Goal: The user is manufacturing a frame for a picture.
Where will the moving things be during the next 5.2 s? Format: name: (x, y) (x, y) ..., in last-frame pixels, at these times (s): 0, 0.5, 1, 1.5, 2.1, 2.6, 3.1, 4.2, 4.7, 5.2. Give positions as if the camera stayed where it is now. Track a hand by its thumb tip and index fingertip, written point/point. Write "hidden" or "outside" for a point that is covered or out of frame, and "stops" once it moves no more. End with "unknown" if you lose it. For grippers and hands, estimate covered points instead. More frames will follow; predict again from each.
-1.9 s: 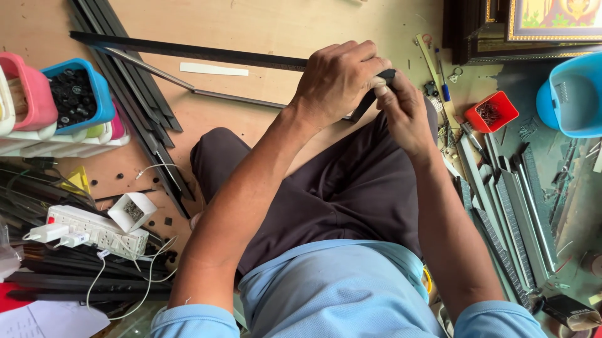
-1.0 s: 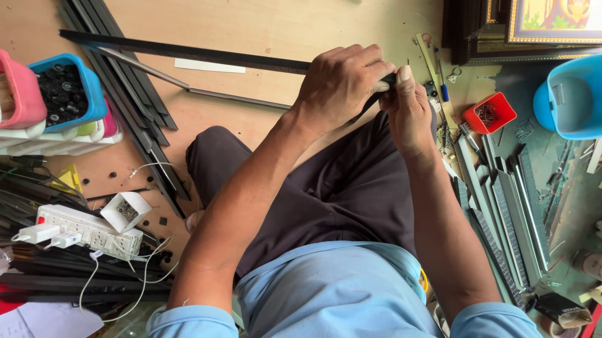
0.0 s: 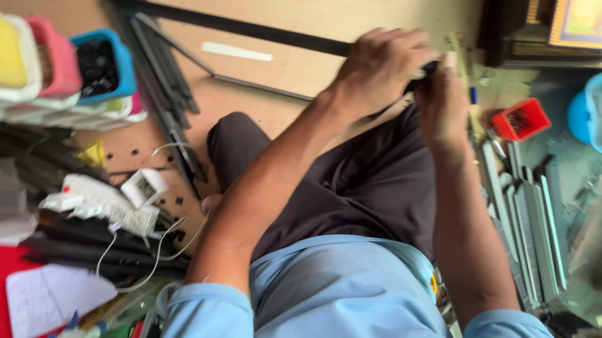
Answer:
black picture frame: (273, 35) (268, 27) (268, 24) (282, 22) (284, 22) (281, 25) (279, 28) (271, 28) (296, 33) (317, 33)
left hand: (416, 58)/(426, 59) (412, 65)/(423, 59) (412, 64)/(423, 59) (423, 98)/(402, 55) (438, 85)/(393, 71) (438, 83)/(395, 70) (443, 85)/(396, 72) (445, 84)/(400, 69) (446, 73)/(394, 71) (436, 67)/(393, 67)
right hand: (455, 61)/(436, 77) (445, 61)/(422, 60) (430, 75)/(437, 62) (432, 73)/(440, 62) (445, 67)/(417, 67) (446, 67)/(416, 66) (423, 83)/(429, 72) (440, 79)/(443, 62) (476, 151)/(479, 147) (474, 135)/(481, 138)

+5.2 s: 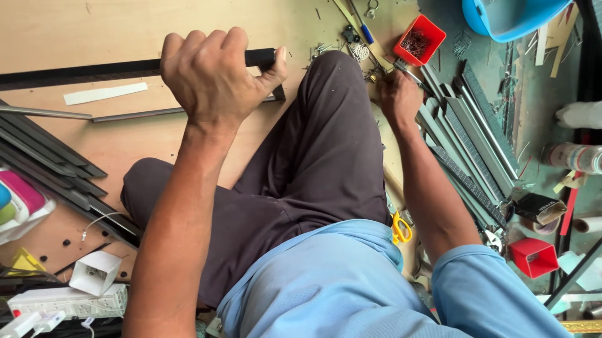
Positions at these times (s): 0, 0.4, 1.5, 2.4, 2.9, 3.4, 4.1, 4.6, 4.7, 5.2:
black picture frame: (118, 70) (113, 72) (94, 77) (81, 82) (95, 85) (93, 86) (57, 86) (65, 85) (66, 84) (61, 87)
small metal nail: hidden hidden hidden hidden (262, 57) (243, 43) hidden hidden hidden hidden
left hand: (277, 49)/(234, 67) (276, 46)/(232, 67) (274, 49)/(231, 68) (289, 62)/(237, 72) (279, 56)/(239, 69) (282, 56)/(238, 69) (291, 63)/(244, 62) (293, 62)/(243, 66) (292, 60)/(244, 65) (288, 56)/(241, 71)
right hand: (379, 81)/(386, 80) (392, 85)/(395, 84) (374, 84)/(377, 78) (294, 42)/(296, 32) (260, 55)/(266, 60) (260, 55)/(260, 59) (264, 74)/(234, 22) (271, 76)/(243, 14) (270, 78)/(251, 9) (392, 141)/(402, 121)

